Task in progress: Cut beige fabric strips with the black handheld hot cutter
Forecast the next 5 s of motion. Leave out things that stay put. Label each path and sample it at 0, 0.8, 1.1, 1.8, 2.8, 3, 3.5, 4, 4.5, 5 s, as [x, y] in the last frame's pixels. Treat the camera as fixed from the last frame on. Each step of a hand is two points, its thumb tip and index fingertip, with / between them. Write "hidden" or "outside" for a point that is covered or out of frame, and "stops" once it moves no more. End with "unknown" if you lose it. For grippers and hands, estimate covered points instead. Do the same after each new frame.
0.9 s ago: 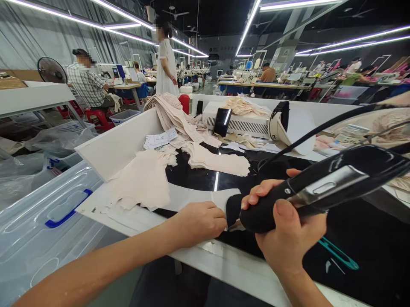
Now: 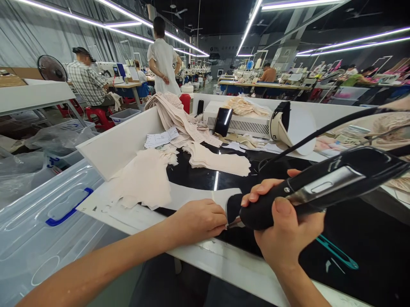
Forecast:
black handheld hot cutter: [317, 188] [313, 188] [314, 187] [309, 188] [310, 182] [306, 182] [305, 182] [304, 185] [341, 171] [321, 169]
curved beige fabric piece: [201, 197] [201, 196] [202, 197] [202, 198] [201, 197] [201, 198] [201, 197] [201, 197] [206, 211] [196, 208]
left hand: [225, 226]/[222, 228] [225, 218]/[224, 220] [218, 218]/[224, 224] [222, 228]/[224, 227] [221, 228]/[226, 229] [221, 228]/[226, 228] [221, 228]/[226, 228] [221, 227]/[226, 222] [218, 244]/[223, 241] [235, 224]/[237, 217]
right hand: [271, 190]/[290, 173] [267, 192]/[287, 174] [267, 191]/[287, 174] [268, 191]/[289, 174] [266, 185]/[285, 169] [265, 187]/[284, 169] [265, 186]/[283, 169] [260, 188]/[281, 174] [296, 169]/[311, 170] [282, 168]/[297, 173]

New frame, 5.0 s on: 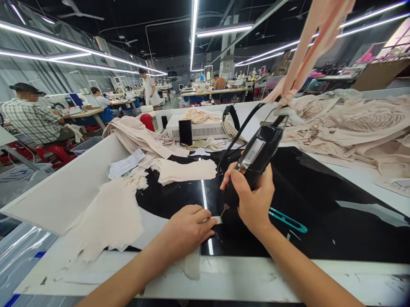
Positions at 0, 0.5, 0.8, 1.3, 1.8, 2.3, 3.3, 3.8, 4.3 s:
black handheld hot cutter: [254, 162] [250, 165] [248, 165] [253, 165] [257, 167] [248, 162] [249, 165] [243, 171] [250, 169]
left hand: [216, 232]/[217, 223] [214, 229]/[216, 222] [214, 230]/[217, 222] [214, 230]/[216, 223] [206, 232]/[207, 227] stops
right hand: [228, 169]/[242, 170] [225, 171]/[238, 170] [224, 172]/[236, 171] [227, 175]/[237, 175] [229, 176]/[242, 173] [224, 170]/[236, 164] [226, 171]/[237, 166] [221, 179]/[231, 174] [226, 177]/[237, 172]

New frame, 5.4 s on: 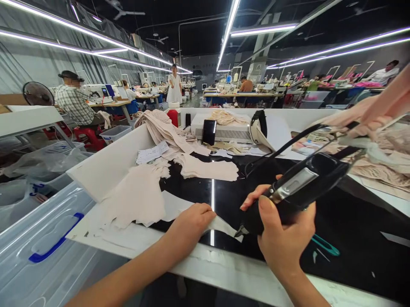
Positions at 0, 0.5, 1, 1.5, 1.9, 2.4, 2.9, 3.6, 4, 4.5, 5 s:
black handheld hot cutter: [295, 189] [292, 195] [289, 196] [287, 196] [287, 197] [299, 190] [295, 192] [295, 192] [293, 195] [280, 192] [264, 182]
left hand: [203, 220]/[214, 224] [202, 224]/[210, 224] [204, 223]/[211, 226] [200, 228]/[210, 232] [216, 252]/[220, 234] [218, 260]/[224, 236] [215, 255]/[221, 236] [216, 251]/[218, 232] [212, 252]/[216, 235] [210, 262]/[220, 238] [210, 263]/[221, 239]
right hand: [256, 192]/[274, 193] [252, 195]/[272, 196] [248, 197]/[268, 197] [247, 199]/[266, 199] [246, 200]/[267, 198] [257, 193]/[275, 194] [256, 194]/[277, 186] [254, 195]/[277, 186] [251, 198]/[270, 198] [243, 195]/[262, 196] [236, 186]/[251, 187]

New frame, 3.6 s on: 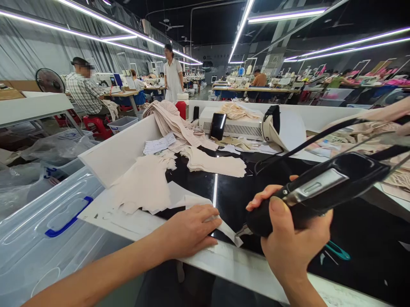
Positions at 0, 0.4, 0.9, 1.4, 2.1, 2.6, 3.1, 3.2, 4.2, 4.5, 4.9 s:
black handheld hot cutter: [313, 191] [310, 194] [295, 190] [277, 179] [271, 175] [280, 178] [269, 172] [272, 168] [272, 157] [285, 161] [304, 174]
curved beige fabric piece: [199, 203] [197, 203] [197, 204] [196, 204] [197, 203] [198, 203] [198, 202] [198, 202] [205, 213] [212, 210] [211, 208]
left hand: [218, 243]/[221, 226] [214, 243]/[219, 228] [211, 253]/[223, 231] [212, 254]/[224, 232] [216, 254]/[224, 235] [215, 249]/[219, 232] [216, 253]/[220, 232] [216, 253]/[221, 231] [194, 214]/[208, 218] [204, 213]/[205, 213] [208, 218]/[206, 216]
right hand: [266, 191]/[290, 183] [262, 194]/[282, 195] [253, 191]/[273, 193] [246, 181]/[262, 183] [242, 177]/[255, 180] [242, 182]/[259, 182] [239, 173]/[253, 176] [241, 170]/[255, 175] [241, 166]/[252, 162] [252, 163]/[266, 161] [266, 176]/[277, 168]

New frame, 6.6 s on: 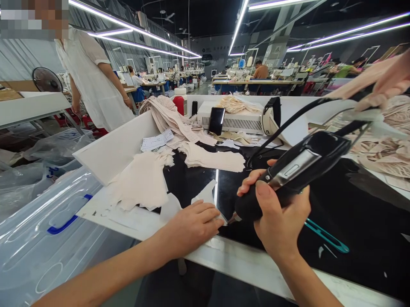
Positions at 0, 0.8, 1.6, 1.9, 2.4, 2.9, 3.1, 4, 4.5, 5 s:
black handheld hot cutter: [295, 174] [295, 175] [291, 172] [288, 163] [281, 161] [277, 161] [278, 160] [281, 167] [278, 164] [269, 161]
curved beige fabric piece: [202, 205] [203, 205] [204, 204] [204, 204] [206, 204] [206, 206] [207, 206] [209, 218] [210, 221] [210, 221]
left hand: [219, 228]/[223, 224] [217, 230]/[220, 223] [217, 229]/[222, 222] [217, 227]/[223, 223] [217, 228]/[223, 222] [219, 233]/[224, 225] [221, 236]/[226, 226] [216, 236]/[219, 225] [217, 240]/[220, 228] [216, 239]/[220, 227]
right hand: [252, 178]/[266, 174] [253, 179]/[270, 168] [253, 177]/[272, 164] [252, 168]/[272, 160] [246, 169]/[266, 160] [246, 165]/[264, 157] [243, 166]/[263, 158] [243, 171]/[263, 160] [243, 169]/[263, 160] [237, 165]/[255, 156]

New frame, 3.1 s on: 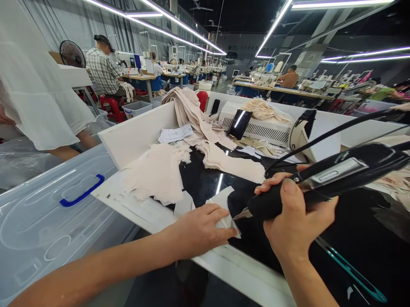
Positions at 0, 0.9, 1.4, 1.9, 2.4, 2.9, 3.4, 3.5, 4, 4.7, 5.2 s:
black handheld hot cutter: [327, 179] [331, 188] [328, 184] [315, 178] [319, 183] [312, 184] [315, 186] [318, 187] [325, 190] [309, 177] [302, 170]
curved beige fabric piece: [218, 208] [220, 221] [220, 224] [220, 224] [219, 234] [216, 236] [210, 233] [211, 233] [209, 239] stops
left hand: [230, 241]/[236, 233] [225, 240]/[229, 230] [225, 244]/[230, 233] [224, 244]/[230, 233] [225, 233]/[224, 226] [223, 225]/[223, 227] [217, 214]/[220, 214] [215, 216]/[219, 214] [212, 228]/[218, 222] stops
right hand: [280, 177]/[303, 173] [281, 183]/[304, 176] [281, 181]/[303, 175] [273, 175]/[293, 169] [276, 179]/[291, 173] [271, 181]/[283, 180] [270, 182]/[284, 181] [271, 183]/[287, 179] [273, 186]/[290, 181] [267, 174]/[284, 170] [263, 167]/[281, 162]

